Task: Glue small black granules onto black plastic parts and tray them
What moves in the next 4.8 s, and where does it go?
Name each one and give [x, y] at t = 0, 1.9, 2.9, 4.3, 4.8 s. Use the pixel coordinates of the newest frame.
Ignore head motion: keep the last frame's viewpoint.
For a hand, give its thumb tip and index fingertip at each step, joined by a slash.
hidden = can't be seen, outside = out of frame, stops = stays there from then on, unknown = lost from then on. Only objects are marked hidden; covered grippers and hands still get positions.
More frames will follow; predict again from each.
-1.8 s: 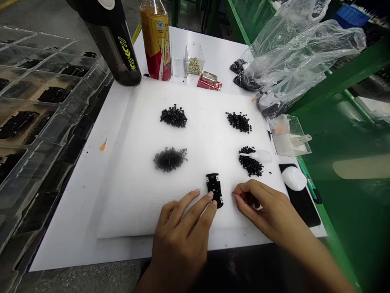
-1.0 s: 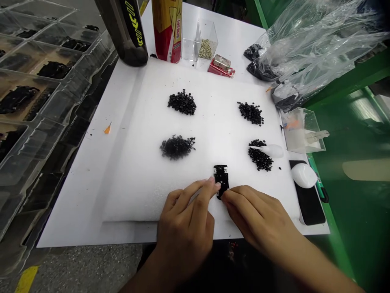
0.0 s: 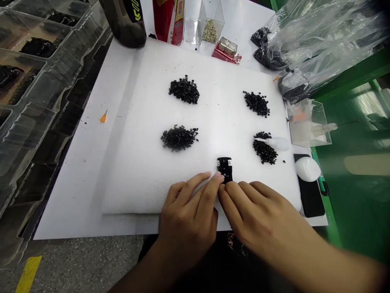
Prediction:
black plastic toy car chassis: [225, 173] [217, 175] [225, 175] stops
small black granule: hidden hidden [215, 195] [232, 197] [233, 199]
left hand: [209, 195]/[224, 177] [206, 195]/[207, 167] [210, 196]/[220, 201] [227, 201]/[240, 201] [230, 204]/[240, 202]

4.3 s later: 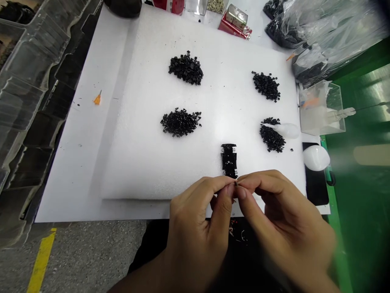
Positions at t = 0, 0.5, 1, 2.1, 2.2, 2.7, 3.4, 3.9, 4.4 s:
small black granule: [236, 183] [237, 185] [239, 175] hidden hidden hidden hidden hidden hidden
left hand: [231, 187]/[245, 187] [234, 191]/[245, 188] [219, 181]/[234, 167] [212, 174]/[230, 155] [212, 176]/[229, 156] [211, 176]/[229, 155] [205, 177]/[223, 152] [221, 202]/[243, 193] [231, 203]/[254, 201]
right hand: [241, 194]/[240, 189] [242, 193]/[242, 193] [247, 183]/[246, 184] [238, 184]/[227, 176] [240, 187]/[226, 177] [233, 186]/[226, 177] [232, 188]/[223, 184] [236, 197]/[239, 202] [247, 204]/[242, 206]

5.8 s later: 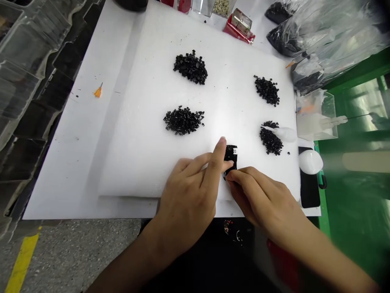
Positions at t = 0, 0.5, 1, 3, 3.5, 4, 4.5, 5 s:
black plastic toy car chassis: [230, 162] [230, 162] [230, 162] hidden hidden hidden [225, 165] [222, 163]
white needle-tip glue bottle: [285, 134] [285, 134] [285, 134] hidden hidden [293, 151] [297, 150] [313, 170]
left hand: [212, 172]/[229, 142] [210, 175]/[228, 145] [213, 178]/[235, 160] unknown
right hand: [241, 184]/[228, 179] [242, 188]/[227, 179] [240, 193]/[233, 181] unknown

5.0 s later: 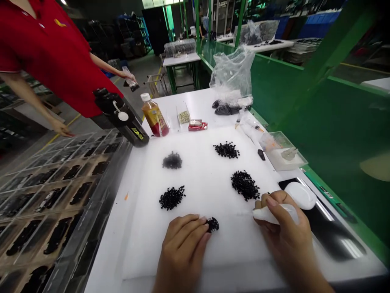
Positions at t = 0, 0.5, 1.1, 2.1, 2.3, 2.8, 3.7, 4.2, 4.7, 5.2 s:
white needle-tip glue bottle: [277, 214] [274, 217] [270, 216] [266, 216] [266, 216] [263, 214] [262, 214] [267, 216] [276, 217] [271, 214]
left hand: [202, 232]/[210, 225] [205, 230]/[212, 223] [206, 229]/[212, 223] [206, 230]/[212, 224] [206, 231]/[211, 224] [205, 230]/[211, 223] [207, 231]/[212, 226] [208, 238]/[214, 243] [206, 236]/[216, 239] [207, 237]/[216, 233]
right hand: [266, 196]/[273, 207] [262, 199]/[266, 212] [257, 199]/[264, 209] [256, 199]/[262, 212] [255, 199]/[260, 211] [252, 199]/[260, 213] [251, 200]/[264, 219] [254, 201]/[265, 219] [270, 201]/[282, 225] [265, 200]/[283, 223]

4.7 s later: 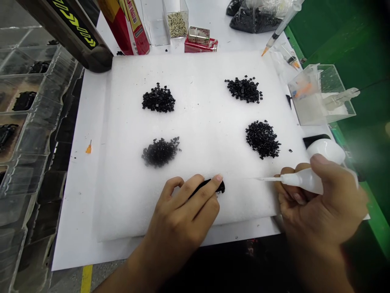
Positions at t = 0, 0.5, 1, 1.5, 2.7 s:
white needle-tip glue bottle: [314, 181] [310, 178] [308, 177] [315, 186] [323, 199]
left hand: [206, 198]/[218, 200] [207, 199]/[219, 195] [206, 199]/[220, 198] [219, 207]/[223, 191] [211, 221]/[227, 239]
right hand: [313, 161]/[319, 191] [309, 159]/[321, 189] [306, 159]/[319, 190] [327, 168]/[324, 201] [348, 181]/[327, 207]

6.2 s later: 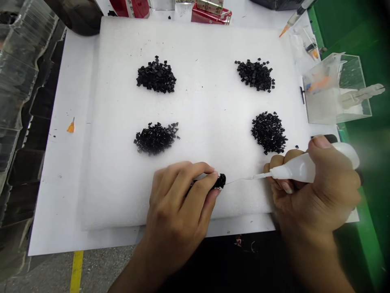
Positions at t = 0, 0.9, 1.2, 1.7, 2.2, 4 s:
black plastic toy car chassis: [211, 181] [211, 182] [211, 182] [206, 182] [205, 180] [198, 177]
white needle-tip glue bottle: [310, 166] [304, 166] [303, 166] [324, 171] [289, 201] [210, 290]
green craft knife: hidden hidden hidden hidden outside [320, 252]
left hand: [209, 189]/[220, 179] [210, 187]/[217, 179] [210, 188]/[217, 180] [210, 189]/[218, 172] [206, 191]/[228, 183] [233, 251]/[232, 243]
right hand: [307, 138]/[315, 175] [301, 140]/[311, 174] [297, 142]/[307, 174] [342, 143]/[326, 161] [288, 208]/[281, 180] [306, 286]/[296, 247]

